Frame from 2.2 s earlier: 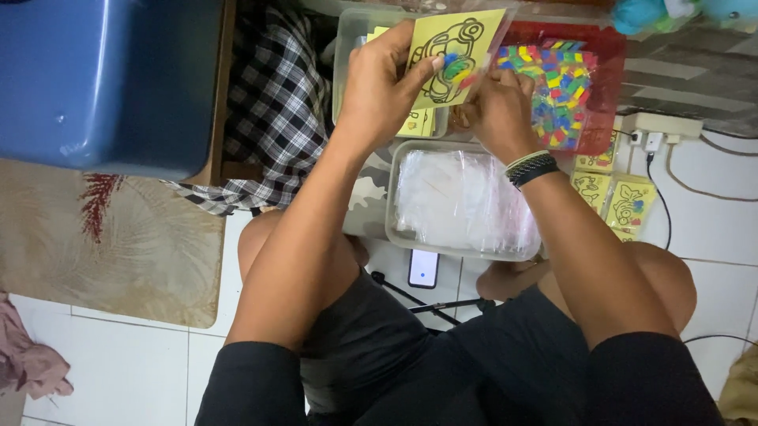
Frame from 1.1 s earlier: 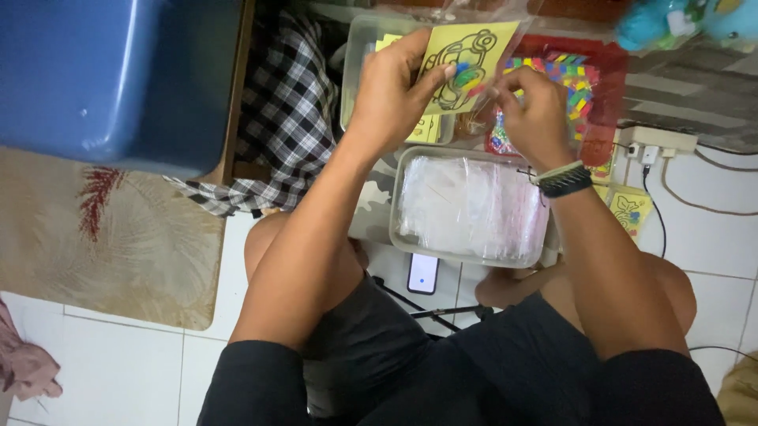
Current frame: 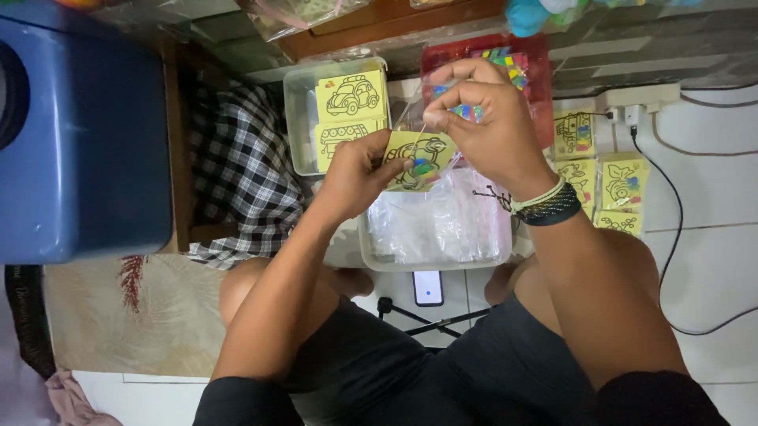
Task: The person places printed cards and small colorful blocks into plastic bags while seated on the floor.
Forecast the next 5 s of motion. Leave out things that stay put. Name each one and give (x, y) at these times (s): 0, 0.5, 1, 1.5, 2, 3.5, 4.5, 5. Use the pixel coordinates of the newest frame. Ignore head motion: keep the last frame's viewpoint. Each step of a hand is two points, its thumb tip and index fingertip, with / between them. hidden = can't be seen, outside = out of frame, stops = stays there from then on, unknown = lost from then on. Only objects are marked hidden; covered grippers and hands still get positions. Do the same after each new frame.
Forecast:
clear bag with yellow scooter card and colorful blocks: (419, 159) (410, 148) (409, 143) (410, 137) (411, 131) (397, 130) (397, 131) (402, 125)
left hand: (406, 166)/(402, 159) (400, 156)/(391, 156) (397, 150)/(389, 149) (399, 150)/(401, 126) (384, 128)/(390, 121) (379, 128)/(376, 101) (373, 125)/(370, 124) (378, 130)/(363, 142)
right hand: (429, 121)/(431, 118) (450, 85)/(428, 90) (444, 107)/(466, 32) (438, 111)/(438, 114) (435, 113)/(436, 114) (434, 109)/(460, 43) (430, 112)/(432, 109) (435, 108)/(435, 90)

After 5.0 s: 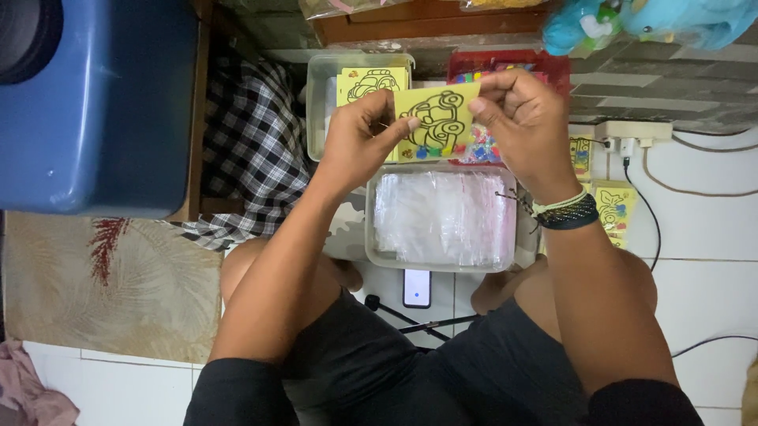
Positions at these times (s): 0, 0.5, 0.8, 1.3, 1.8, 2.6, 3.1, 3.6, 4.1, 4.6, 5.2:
clear bag with yellow scooter card and colorful blocks: (435, 122) (443, 116) (478, 116) (690, 139) (652, 202) (595, 208) (601, 206) stops
yellow tank picture card: (369, 134) (369, 134) (369, 134) (369, 134) (369, 134) (369, 134) (369, 134) (369, 134) (369, 134) (330, 127) (320, 118)
left hand: (415, 123)/(399, 132) (420, 117)/(405, 126) (418, 125)/(415, 123) (426, 181)/(435, 172) (431, 211)/(432, 200) (425, 204)/(424, 194) (434, 212)/(418, 187) (427, 225)/(423, 198) (403, 242)/(407, 227) (395, 237)/(400, 227) (389, 231)/(391, 218)
right hand: (474, 108)/(478, 90) (478, 116)/(485, 111) (517, 118)/(523, 116) (717, 148)/(726, 144) (665, 211)/(666, 210) (614, 213)/(617, 210) (661, 297)/(666, 293) (568, 231)/(564, 224) (354, 122)/(348, 107) (355, 116)/(355, 106) (356, 96)/(351, 97)

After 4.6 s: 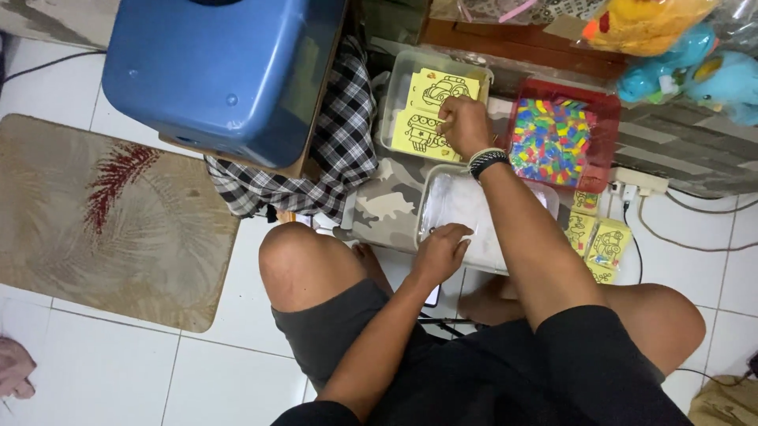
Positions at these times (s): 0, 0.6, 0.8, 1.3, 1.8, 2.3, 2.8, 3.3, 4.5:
yellow tank picture card: (426, 134) (431, 125) (465, 113) (483, 202) (487, 208) (561, 218) (560, 222) (539, 228) (526, 229)
clear plastic bag: hidden hidden hidden hidden hidden hidden (482, 229) (486, 220) (498, 233)
left hand: (465, 243)/(471, 234) (460, 237)/(464, 225) (459, 231)/(456, 213) (468, 211)/(460, 205) (463, 215)/(459, 206) (459, 229)/(469, 200) (461, 227)/(459, 220) (469, 213)/(468, 202) (490, 221)/(496, 211)
right hand: (439, 128)/(443, 120) (455, 112)/(450, 112) (486, 121)/(488, 121) (512, 230)/(512, 226) (496, 224)/(506, 217) (562, 230)/(559, 229) (563, 232)/(562, 230) (542, 231)/(542, 221) (519, 222)/(520, 221)

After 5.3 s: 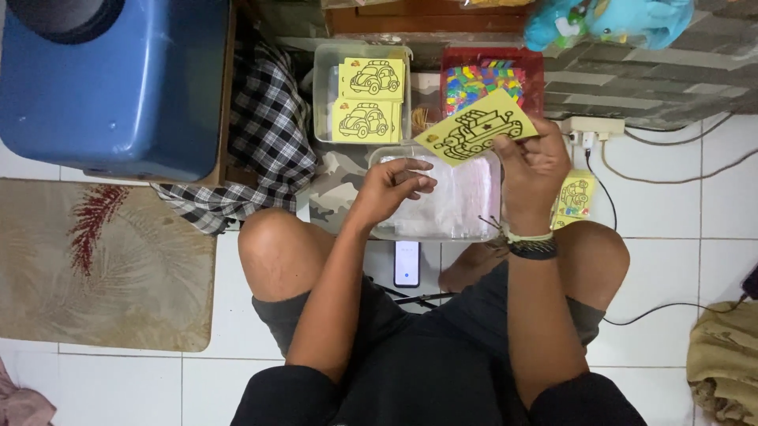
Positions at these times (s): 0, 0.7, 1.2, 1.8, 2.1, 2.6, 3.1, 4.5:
yellow tank picture card: (476, 129) (457, 135) (458, 151) (427, 173) (405, 148) (411, 151) (417, 154) (466, 140)
clear plastic bag: (436, 192) (434, 190) (438, 194) (427, 190) (410, 169) (414, 173) (425, 157) (451, 143)
left hand: (424, 182)/(429, 166) (422, 184)/(425, 162) (421, 185)/(428, 173) (422, 181)/(419, 182) (406, 159)/(400, 165) (408, 161)/(406, 161) (411, 160)/(411, 154) (407, 160)/(409, 145)
right hand: (501, 136)/(519, 120) (478, 141)/(496, 120) (483, 146)/(490, 122) (451, 158)/(455, 140) (438, 189)/(444, 167) (428, 200)/(432, 195) (455, 150)/(466, 127) (495, 150)/(508, 144)

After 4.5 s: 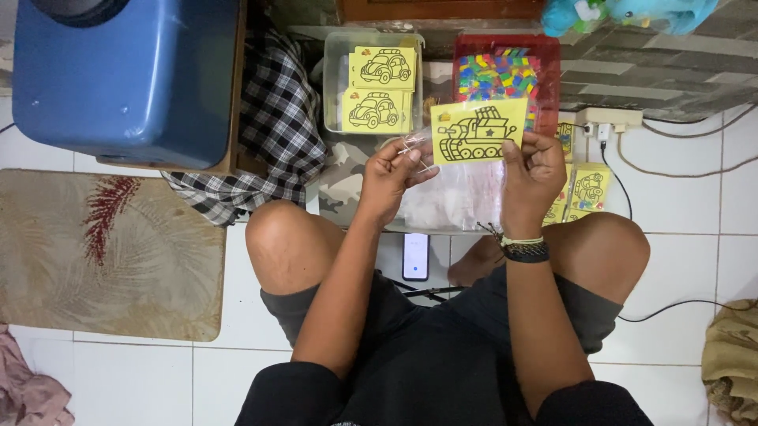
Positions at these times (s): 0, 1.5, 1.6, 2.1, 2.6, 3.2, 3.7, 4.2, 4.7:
yellow tank picture card: (477, 131) (434, 143) (428, 142) (417, 138) (393, 134) (398, 134) (393, 130) (392, 128) (397, 119)
clear plastic bag: (462, 135) (453, 145) (447, 144) (436, 140) (410, 133) (415, 132) (410, 129) (410, 125) (415, 116)
small strip of colorful blocks: hidden hidden hidden hidden hidden hidden hidden (508, 94) (503, 134)
left hand: (416, 152)/(418, 137) (405, 144)/(402, 131) (402, 143)/(399, 129) (402, 146)/(389, 127) (385, 141)/(372, 127) (389, 139)/(378, 128) (384, 137)/(374, 127) (382, 136)/(370, 125) (386, 132)/(373, 119)
right hand: (507, 142)/(520, 136) (469, 157)/(472, 152) (466, 161)/(469, 157) (465, 153)/(465, 152) (481, 121)/(483, 99) (474, 105)/(489, 99) (503, 105)/(503, 97) (510, 93)/(518, 99) (518, 121)/(530, 120)

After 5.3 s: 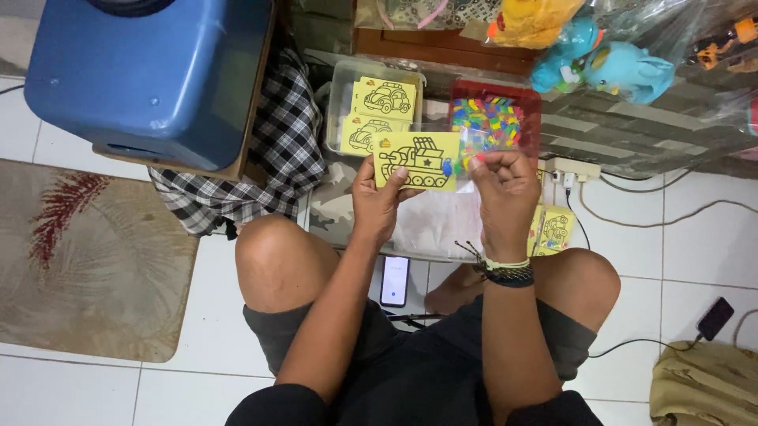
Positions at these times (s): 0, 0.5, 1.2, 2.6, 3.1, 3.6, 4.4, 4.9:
yellow tank picture card: (416, 161) (409, 156) (410, 155) (474, 188) (481, 177) (493, 173) (529, 162) (585, 235)
clear plastic bag: (431, 161) (427, 154) (427, 148) (480, 177) (486, 167) (493, 170) (529, 162) (585, 235)
small strip of colorful blocks: (464, 163) (420, 174) (422, 174) (461, 209) (471, 194) (487, 190) (536, 187) (580, 251)
left hand: (402, 170)/(391, 156) (397, 170)/(389, 155) (394, 171)/(393, 155) (462, 183)/(462, 128) (475, 161)/(491, 140) (481, 154)/(475, 152) (481, 165)/(480, 156) (425, 240)/(438, 207)
right hand: (473, 158)/(485, 158) (462, 152)/(467, 146) (451, 168)/(451, 163) (509, 157)/(502, 156) (508, 170)/(526, 143) (522, 157)/(526, 158) (554, 166)/(560, 158) (600, 243)/(604, 241)

